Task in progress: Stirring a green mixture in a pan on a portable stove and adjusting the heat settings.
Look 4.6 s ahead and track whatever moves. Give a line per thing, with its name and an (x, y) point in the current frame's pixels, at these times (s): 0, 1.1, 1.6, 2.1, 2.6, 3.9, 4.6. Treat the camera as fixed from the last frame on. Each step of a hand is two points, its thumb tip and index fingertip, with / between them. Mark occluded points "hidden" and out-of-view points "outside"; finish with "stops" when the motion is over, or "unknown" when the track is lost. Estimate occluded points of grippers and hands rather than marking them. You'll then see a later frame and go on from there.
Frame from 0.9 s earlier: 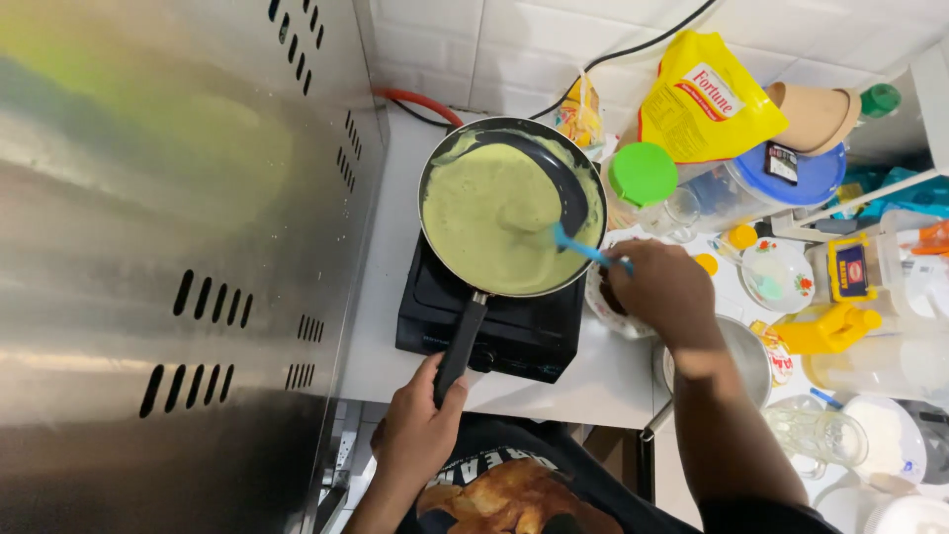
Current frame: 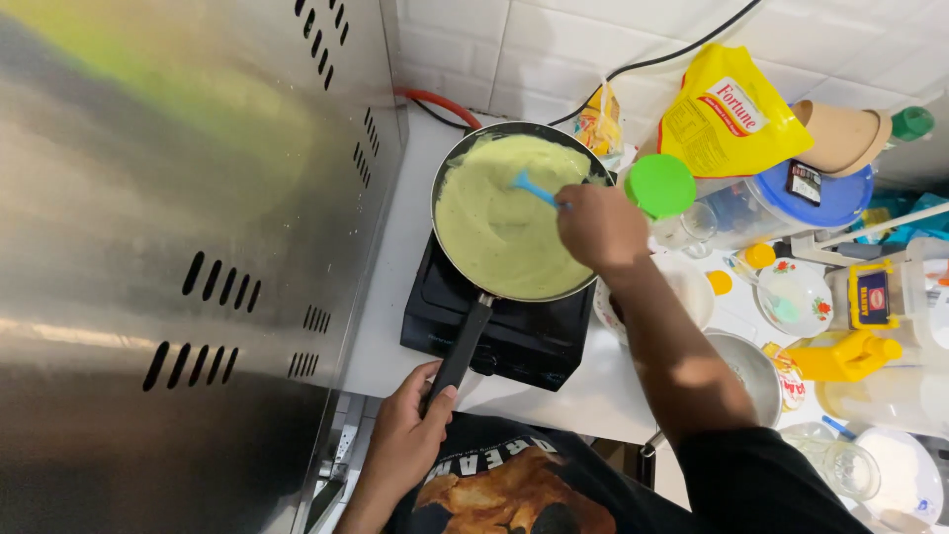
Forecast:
blue spatula: (541, 193) (553, 248) (558, 255) (579, 220) (535, 154) (544, 235) (604, 228)
right hand: (576, 215)/(564, 219) (598, 250)/(580, 244) (600, 260)/(580, 255) (619, 243)/(605, 246) (610, 142)/(571, 135) (568, 265)/(569, 271) (638, 234)/(631, 235)

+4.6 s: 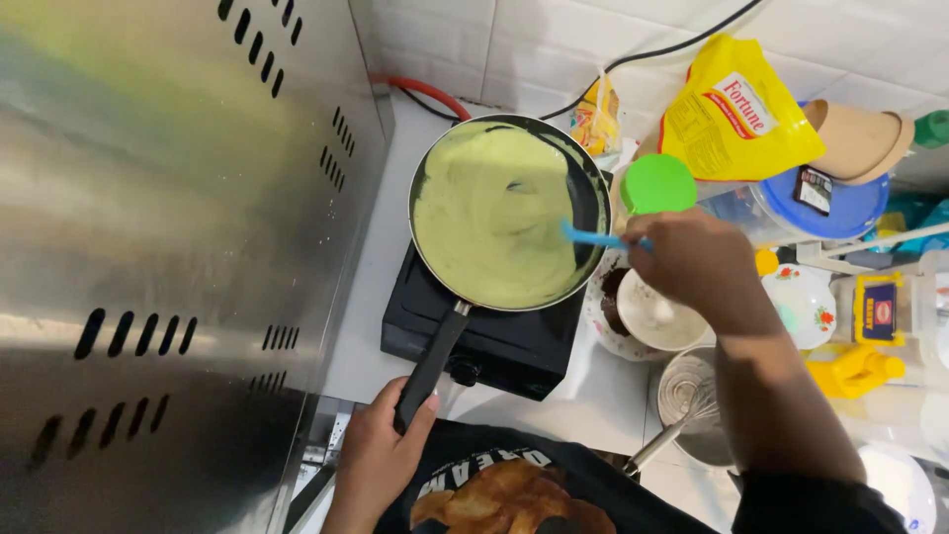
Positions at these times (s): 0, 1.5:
blue spatula: (590, 237) (506, 222)
left hand: (433, 397)/(426, 387) (430, 403)/(415, 363)
right hand: (626, 247)/(618, 245) (561, 231)/(537, 219)

